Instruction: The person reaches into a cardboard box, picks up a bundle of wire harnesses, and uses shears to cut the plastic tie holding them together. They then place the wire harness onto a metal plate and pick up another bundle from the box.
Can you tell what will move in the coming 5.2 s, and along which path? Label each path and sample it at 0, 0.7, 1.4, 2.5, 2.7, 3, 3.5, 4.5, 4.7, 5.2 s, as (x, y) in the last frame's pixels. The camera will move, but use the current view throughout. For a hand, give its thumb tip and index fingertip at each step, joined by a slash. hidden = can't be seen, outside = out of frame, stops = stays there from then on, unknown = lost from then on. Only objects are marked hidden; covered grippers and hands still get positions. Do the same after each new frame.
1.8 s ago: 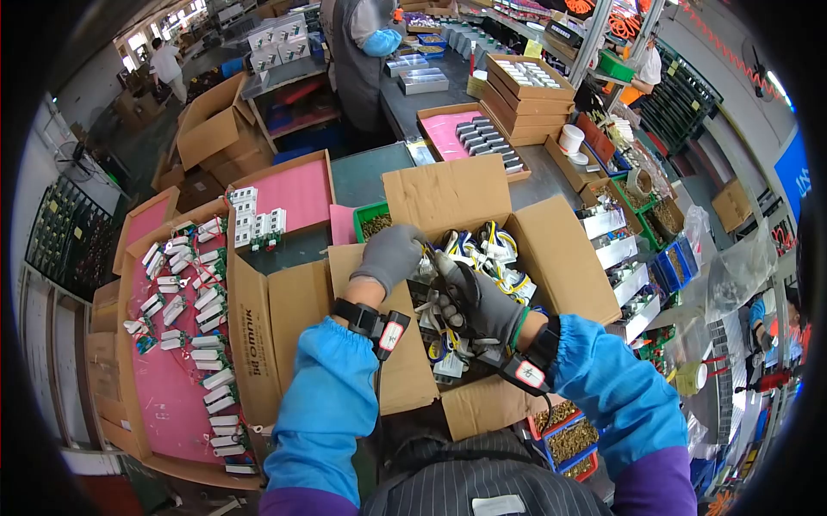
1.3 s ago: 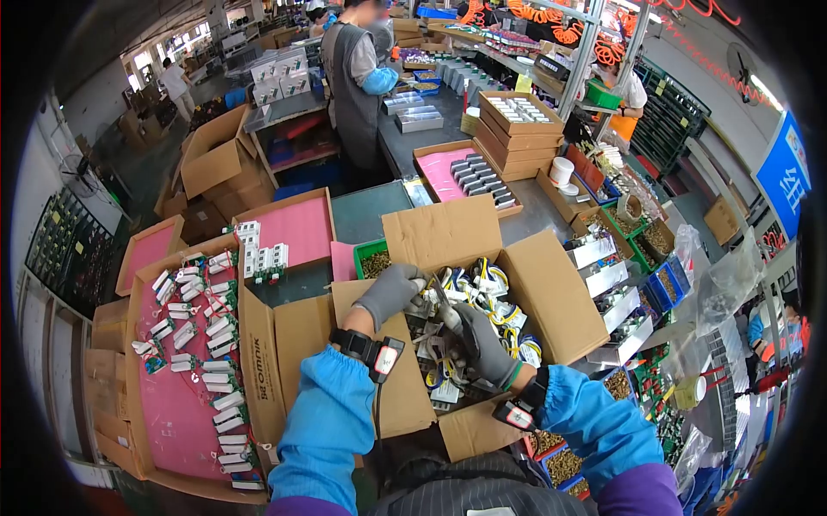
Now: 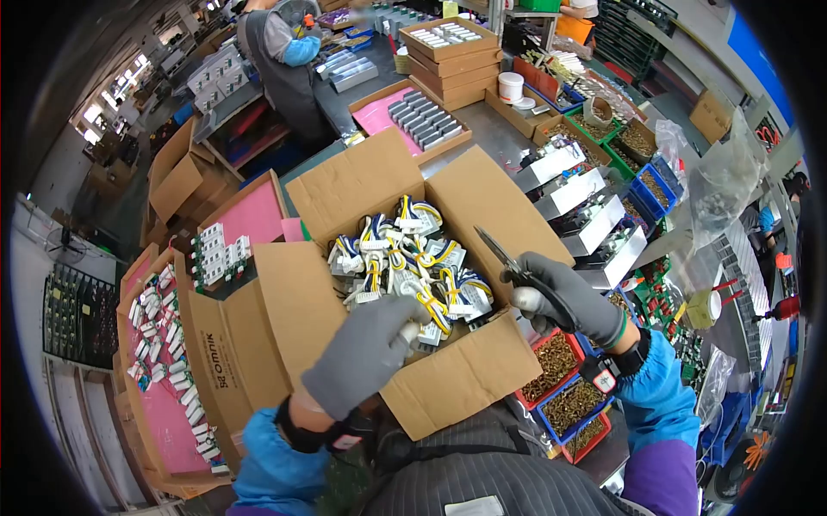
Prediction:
black-handled shears: (523, 277) (494, 304) (431, 288) (386, 321) (388, 320) (377, 318) (379, 315) (400, 356) (393, 356) (382, 350)
left hand: (414, 324)/(421, 316) (378, 342)/(387, 322) (361, 338)/(349, 305) (357, 279)/(364, 262) (359, 279)/(364, 263) (360, 281)/(362, 262) (363, 279)/(363, 266) (355, 317)/(357, 310) (360, 318)/(359, 310) (362, 317)/(357, 309)
right hand: (513, 298)/(513, 287) (488, 337)/(482, 299) (432, 302)/(427, 281) (380, 293)/(378, 328) (382, 295)/(380, 325) (373, 306)/(372, 325) (367, 316)/(372, 314) (384, 329)/(389, 361) (376, 327)/(382, 359) (368, 339)/(382, 360)

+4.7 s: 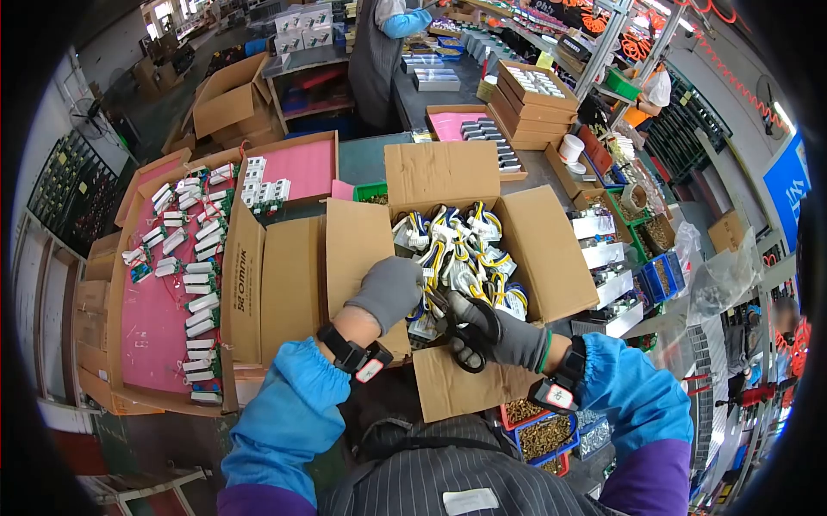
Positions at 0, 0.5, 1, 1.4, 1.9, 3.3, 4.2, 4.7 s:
black-handled shears: (457, 325) (453, 316) (514, 272) (541, 295) (557, 295) (485, 260) (483, 251) (536, 271)
left hand: (416, 289)/(414, 282) (420, 288)/(415, 280) (432, 297)/(434, 296) (439, 327)/(443, 317) (431, 355)/(442, 344) (447, 247)/(454, 230) (461, 240)/(458, 238) (450, 199)/(455, 195)
right hand: (456, 294)/(441, 327) (451, 300)/(442, 327) (523, 269)/(490, 282) (544, 299)/(516, 302) (558, 300)/(536, 297) (480, 245)/(471, 279) (478, 248)/(472, 263) (540, 238)/(516, 277)

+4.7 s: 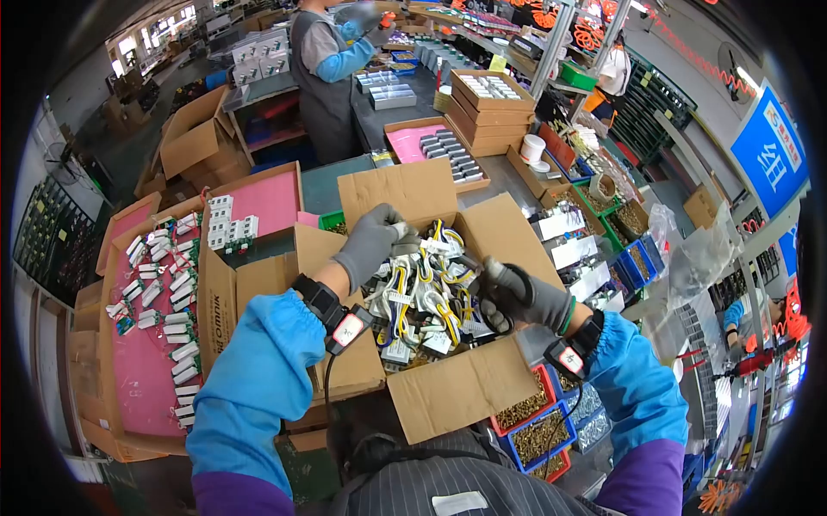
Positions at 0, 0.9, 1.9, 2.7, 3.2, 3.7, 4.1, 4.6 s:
black-handled shears: (495, 286) (472, 288) (498, 326) (481, 339) (477, 330) (505, 285) (528, 317) (515, 335)
left hand: (404, 225)/(409, 219) (443, 275)/(435, 269) (433, 272)/(436, 274) (436, 315)/(434, 306) (445, 308)/(443, 306) (440, 333)/(438, 328) (439, 335)/(433, 342) (463, 306)/(463, 299)
right hand: (494, 253)/(476, 294) (469, 274)/(465, 306) (494, 310)/(486, 339) (469, 318)/(472, 351) (469, 324)/(469, 342) (511, 273)/(484, 296) (523, 328)/(516, 328) (509, 308)/(503, 343)

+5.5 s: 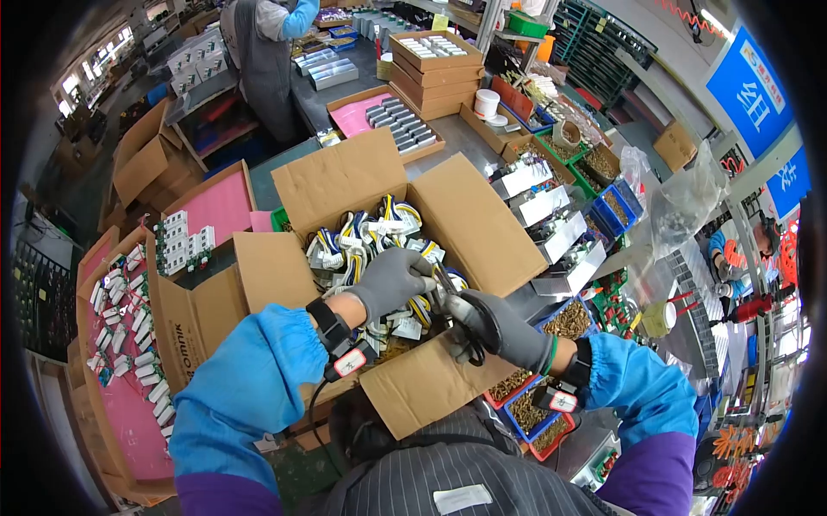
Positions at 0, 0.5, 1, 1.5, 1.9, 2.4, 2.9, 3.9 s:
black-handled shears: (457, 310) (480, 276) (505, 312) (494, 365) (353, 474) (300, 394) (332, 345) (322, 368)
cardboard box with OMNIK print: (209, 312) (209, 312) (209, 312) (209, 312) (209, 312) (241, 358) (237, 359) (235, 365)
left hand: (429, 286)/(426, 277) (432, 300)/(428, 292) (389, 348)/(385, 336) (436, 437)/(425, 409) (395, 419)/(389, 382) (302, 454)/(285, 432) (311, 455)/(288, 429) (230, 374)/(220, 373)
right hand: (452, 298)/(449, 321) (484, 256)/(465, 288) (506, 314)/(482, 322) (503, 408)/(472, 368) outside/(333, 469) (309, 406)/(295, 379) (321, 357)/(317, 316) (331, 369)/(307, 349)

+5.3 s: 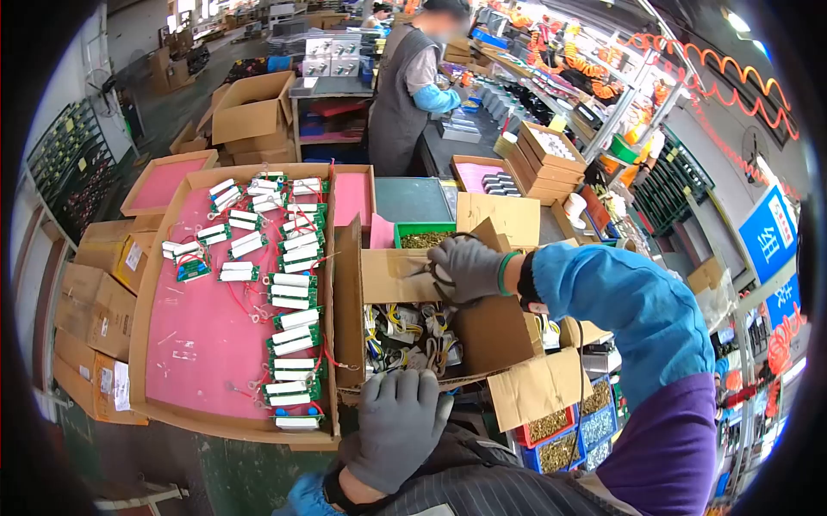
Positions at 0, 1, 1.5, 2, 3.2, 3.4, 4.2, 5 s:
black-handled shears: (437, 270) (445, 186) (440, 184) (480, 361) (468, 386) (467, 380) (458, 388) (430, 396)
left hand: (447, 404)/(427, 378) (428, 442)/(416, 402) (434, 408)/(416, 380) (436, 371)/(433, 344) (435, 356)/(437, 337) (439, 352)/(436, 338) (391, 362)/(398, 350) (376, 382)/(384, 361)
right hand: (454, 295)/(441, 257) (448, 197)/(451, 178) (443, 195)/(449, 179) (463, 364)/(473, 330) (471, 373)/(449, 392) (472, 376)/(446, 387) (474, 372)/(443, 409) (429, 380)/(419, 411)

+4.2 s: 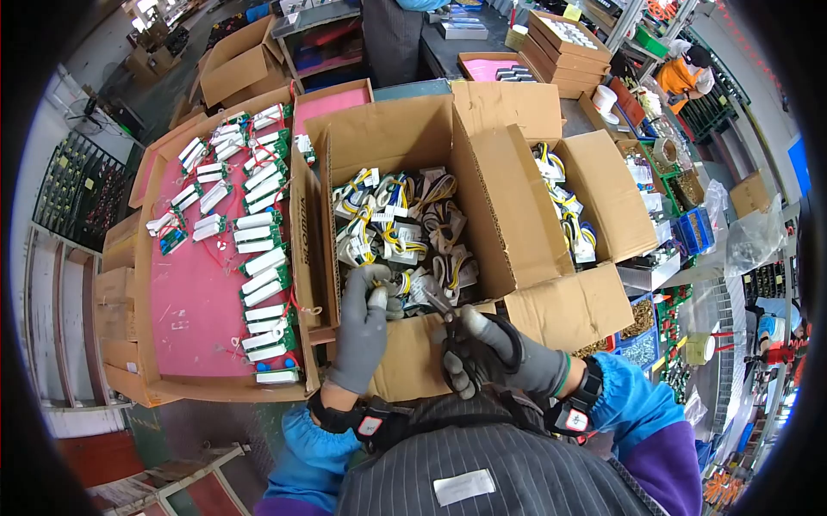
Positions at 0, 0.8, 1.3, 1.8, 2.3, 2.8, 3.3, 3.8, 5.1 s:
black-handled shears: (456, 325) (426, 334) (424, 326) (459, 300) (479, 258) (443, 302) (439, 297) (428, 298) (452, 266)
left hand: (382, 293)/(389, 279) (368, 319)/(374, 294) (365, 318)/(365, 290) (364, 320)/(363, 294) (364, 329)/(366, 307) (360, 331)/(360, 311) (366, 334)/(359, 307) (367, 330)/(359, 310) (362, 311)/(374, 305)
right hand: (474, 305)/(441, 350) (418, 316)/(419, 350) (420, 364)/(435, 323) (464, 327)/(451, 274) (475, 276)/(472, 230) (450, 316)/(421, 287) (453, 305)/(425, 281) (443, 329)/(420, 293) (457, 245)/(443, 280)

